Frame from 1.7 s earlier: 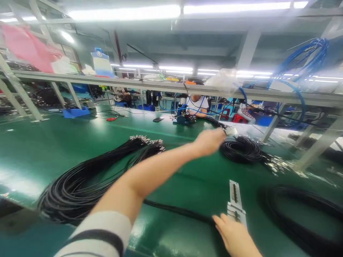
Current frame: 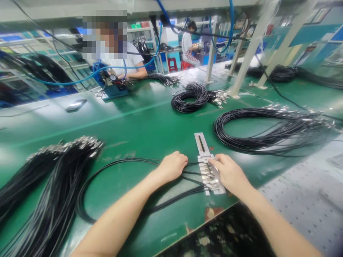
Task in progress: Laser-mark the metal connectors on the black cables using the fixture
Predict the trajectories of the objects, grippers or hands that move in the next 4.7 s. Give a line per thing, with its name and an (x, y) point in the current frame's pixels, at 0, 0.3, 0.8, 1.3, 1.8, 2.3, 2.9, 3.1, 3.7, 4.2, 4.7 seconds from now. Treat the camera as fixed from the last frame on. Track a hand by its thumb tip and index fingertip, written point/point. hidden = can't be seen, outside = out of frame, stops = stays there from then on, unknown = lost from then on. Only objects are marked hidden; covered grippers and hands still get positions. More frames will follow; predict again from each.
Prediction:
small bunch of black cables with metal connectors: (129, 161) (130, 160) (132, 160) (127, 162) (129, 160) (130, 162) (131, 162) (131, 161) (136, 161) stops
left hand: (186, 162)/(185, 167) (186, 166)/(199, 161) (190, 169)/(200, 163) (191, 165)/(191, 166) (191, 168)/(197, 167) (194, 173)/(201, 169) (192, 170)/(191, 172) (193, 171)/(192, 174) (197, 176)/(203, 172) (194, 182)/(195, 183) (193, 177)/(198, 176)
right hand: (219, 166)/(208, 161) (216, 167)/(209, 162) (216, 166)/(208, 163) (228, 167)/(213, 160) (220, 168)/(209, 167) (222, 166)/(211, 166) (230, 173)/(215, 168) (225, 173)/(212, 170) (223, 173)/(212, 170) (231, 175)/(217, 170) (226, 177)/(213, 175)

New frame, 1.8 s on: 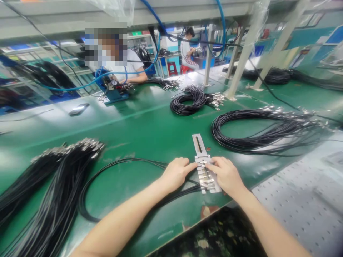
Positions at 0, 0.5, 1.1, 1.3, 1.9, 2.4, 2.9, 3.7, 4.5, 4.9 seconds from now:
small bunch of black cables with metal connectors: (129, 160) (130, 161) (130, 162) (131, 161) (135, 161) (135, 164) (134, 162) (135, 163) (135, 161) (138, 160)
left hand: (188, 168)/(195, 167) (191, 172)/(198, 169) (189, 169)/(188, 172) (190, 171)/(189, 173) (194, 176)/(200, 171) (191, 181)/(192, 182) (190, 176)/(195, 175) (190, 192)/(190, 193) (190, 182)/(198, 179) (196, 185)/(203, 179)
right hand: (216, 167)/(206, 166) (218, 166)/(208, 165) (225, 172)/(211, 168) (221, 172)/(208, 169) (219, 172)/(208, 170) (227, 174)/(213, 169) (222, 176)/(210, 174) (230, 175)/(216, 173) (224, 177)/(211, 178) (222, 176)/(211, 178)

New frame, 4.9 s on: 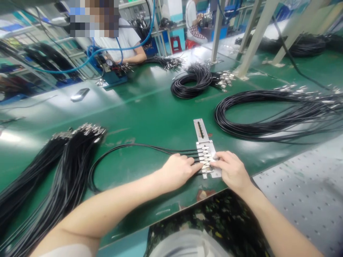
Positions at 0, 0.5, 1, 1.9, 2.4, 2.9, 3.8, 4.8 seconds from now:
small bunch of black cables with metal connectors: (134, 145) (130, 149) (132, 147) (138, 147) (141, 146) (136, 145) (129, 145) (172, 159)
hinged slotted metal fixture: (206, 153) (206, 153) (206, 153) (206, 153) (206, 153) (206, 153) (210, 154) (267, 181)
left hand: (194, 170)/(202, 165) (189, 173)/(187, 176) (193, 171)/(193, 173) (195, 166)/(192, 170) (191, 166)/(196, 170) (209, 190)/(212, 171) (213, 198)/(214, 172) (254, 166)/(259, 166)
right hand: (222, 163)/(210, 165) (233, 166)/(219, 165) (227, 170)/(212, 167) (223, 176)/(210, 164) (220, 175)/(210, 164) (224, 174)/(211, 167) (195, 114)/(195, 114) (271, 203)/(278, 203)

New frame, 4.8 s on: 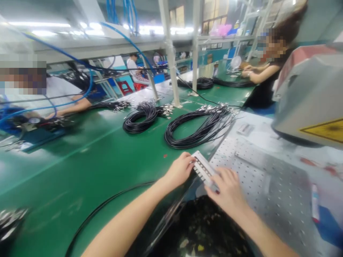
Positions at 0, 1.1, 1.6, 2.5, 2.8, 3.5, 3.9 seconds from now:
small bunch of black cables with metal connectors: (126, 191) (235, 185) (238, 184) stops
hinged slotted metal fixture: (204, 170) (250, 169) stops
white marker pen with red end: (315, 203) (315, 203) (305, 183) (278, 169) (292, 176) (309, 191) (318, 199)
left hand: (193, 163)/(197, 162) (234, 168)/(235, 170) (235, 168)/(234, 171) (236, 168)/(234, 171) (236, 168)/(234, 171) (235, 166)/(237, 156) (235, 165)/(237, 157)
right hand: (209, 183)/(212, 181) (324, 201)/(308, 192) (289, 174)/(283, 173) (262, 165)/(268, 174) (274, 172)/(283, 182) (291, 188)/(286, 174) (266, 184)/(266, 170)

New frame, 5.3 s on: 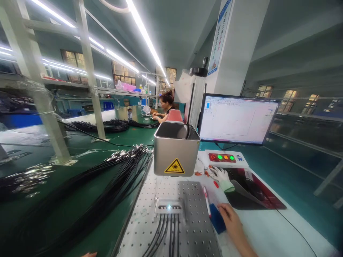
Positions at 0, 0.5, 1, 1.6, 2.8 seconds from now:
small bunch of black cables with metal connectors: (163, 234) (163, 234) (163, 234) outside outside
right hand: (220, 206)/(217, 208) (219, 207)/(217, 209) (218, 208)/(216, 204) (185, 213)/(181, 200) (176, 215)/(174, 212)

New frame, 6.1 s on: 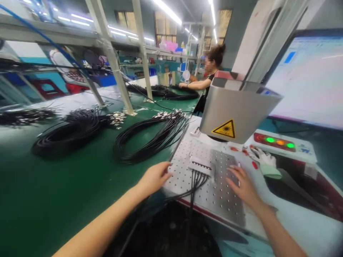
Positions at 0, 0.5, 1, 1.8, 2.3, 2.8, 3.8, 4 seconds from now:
small bunch of black cables with metal connectors: (193, 190) (182, 194) outside outside outside outside outside outside
hinged slotted metal fixture: (200, 166) (197, 167) (106, 188) (92, 205) (98, 203) stops
left hand: (170, 172)/(172, 165) (186, 165)/(184, 164) (96, 203)/(104, 197) (99, 237)/(97, 244) (97, 240)/(97, 242) (75, 240)/(83, 217) (88, 231)/(88, 239) (86, 232)/(90, 237)
right hand: (228, 178)/(227, 169) (203, 177)/(206, 167) (127, 196)/(126, 175) (71, 172)/(70, 168) (107, 181)/(99, 179) (121, 212)/(110, 186) (107, 234)/(101, 212) (106, 233)/(101, 211)

